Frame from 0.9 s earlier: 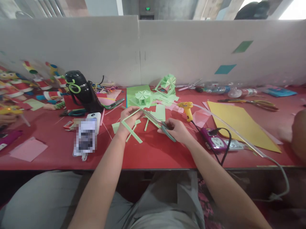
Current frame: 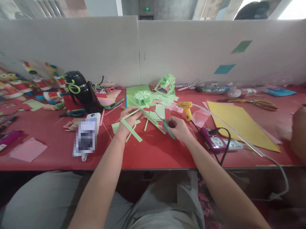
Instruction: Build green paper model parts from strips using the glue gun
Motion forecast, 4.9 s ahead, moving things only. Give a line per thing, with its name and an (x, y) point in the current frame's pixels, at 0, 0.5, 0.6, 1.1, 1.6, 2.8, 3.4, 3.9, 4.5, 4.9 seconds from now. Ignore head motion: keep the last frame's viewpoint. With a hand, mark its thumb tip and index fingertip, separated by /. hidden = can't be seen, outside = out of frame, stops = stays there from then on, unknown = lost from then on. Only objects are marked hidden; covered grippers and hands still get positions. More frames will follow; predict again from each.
grey-handled scissors: (163, 122) (159, 124) (159, 124) (159, 124) (160, 124) (165, 120) (170, 116) (174, 121) stops
wide green paper strip: (130, 115) (131, 116) (131, 116) (131, 116) (131, 116) (126, 114) (125, 107) (137, 117) (138, 106) (144, 119)
thin bent green paper strip: hidden hidden hidden hidden hidden hidden (136, 111) (125, 110) (124, 113) (124, 113)
left hand: (145, 111)/(141, 111) (145, 111)/(142, 111) (146, 111)/(142, 111) (146, 111)/(142, 111) (146, 112)/(143, 111) (141, 111)/(139, 111) (144, 116)/(142, 115) (149, 118)/(147, 117) (145, 115)/(142, 113) (144, 123)/(146, 118)
right hand: (159, 128)/(168, 127) (157, 131)/(166, 128) (157, 131)/(166, 128) (157, 130)/(167, 129) (157, 130)/(168, 129) (161, 125)/(168, 123) (171, 119)/(170, 115) (146, 119)/(151, 123) (170, 103)/(171, 107) (153, 119)/(153, 103)

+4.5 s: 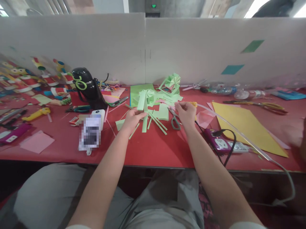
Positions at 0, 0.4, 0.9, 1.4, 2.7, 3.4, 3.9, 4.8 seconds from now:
wide green paper strip: (143, 104) (148, 117) (153, 140) (144, 142) (134, 114) stops
thin bent green paper strip: (129, 109) (129, 109) (129, 109) (129, 109) (143, 139) (116, 142) stops
rolled green paper stick: hidden hidden hidden hidden (158, 121) (134, 115) (137, 114) (169, 94)
left hand: (149, 114)/(147, 111) (147, 121)/(150, 116) (136, 130)/(133, 130) (126, 133)/(129, 134) (134, 125)/(134, 125) (143, 117)/(142, 116) (139, 111)/(137, 110) (143, 102)/(143, 95)
right hand: (174, 103)/(175, 107) (157, 118)/(158, 102) (153, 121)/(151, 120) (143, 126)/(140, 128) (159, 123)/(160, 124) (147, 124)/(147, 124) (148, 120)/(149, 124) (174, 102)/(175, 105)

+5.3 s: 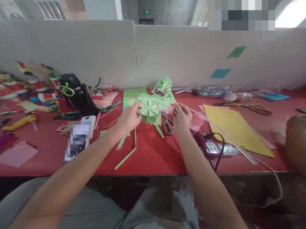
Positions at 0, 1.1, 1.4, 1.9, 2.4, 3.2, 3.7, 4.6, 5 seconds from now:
rolled green paper stick: (173, 97) (156, 108) (156, 111) (156, 116) (149, 121) (143, 124) (153, 127) (150, 125) (149, 127)
pleated green paper wheel model: (150, 109) (142, 136) (142, 137) (142, 137) (142, 137) (142, 137) (145, 138) (136, 126) (135, 126)
left hand: (139, 117)/(142, 111) (130, 144)/(132, 141) (131, 145)/(133, 141) (142, 154)/(145, 139) (142, 155)/(145, 140) (138, 150)/(137, 133) (135, 147)/(135, 132) (135, 139)/(130, 131) (134, 131)/(125, 120)
right hand: (175, 103)/(176, 105) (161, 108)/(162, 109) (163, 106)/(165, 112) (160, 107)/(161, 111) (152, 114)/(150, 112) (138, 130)/(142, 133) (141, 134)/(143, 130) (142, 128)/(143, 126) (143, 130)/(142, 126)

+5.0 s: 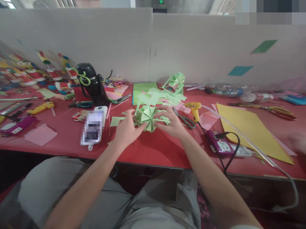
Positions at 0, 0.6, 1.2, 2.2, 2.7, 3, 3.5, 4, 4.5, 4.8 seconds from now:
rolled green paper stick: (161, 120) (159, 119) (159, 120) (155, 119) (153, 123) (153, 123) (154, 123) (158, 119) (158, 122) (157, 122)
left hand: (146, 123)/(137, 111) (145, 116)/(138, 110) (142, 115)/(136, 109) (140, 113)/(135, 109) (145, 124)/(136, 110) (145, 123)/(136, 110) stops
right hand: (155, 123)/(154, 119) (155, 121)/(155, 119) (154, 121)/(153, 119) (152, 120)/(150, 119) (150, 125)/(148, 122) (151, 123)/(148, 121) (151, 125)/(149, 119) (149, 123)/(153, 119) (150, 122)/(152, 117) (149, 123)/(148, 117)

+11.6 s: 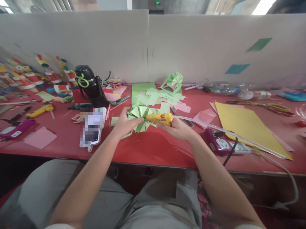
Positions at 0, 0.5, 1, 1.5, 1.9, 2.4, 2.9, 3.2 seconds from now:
right hand: (158, 124)/(158, 126) (156, 123)/(159, 126) (155, 124)/(159, 126) (155, 124)/(163, 127) (155, 123)/(164, 127) (156, 125)/(158, 127) stops

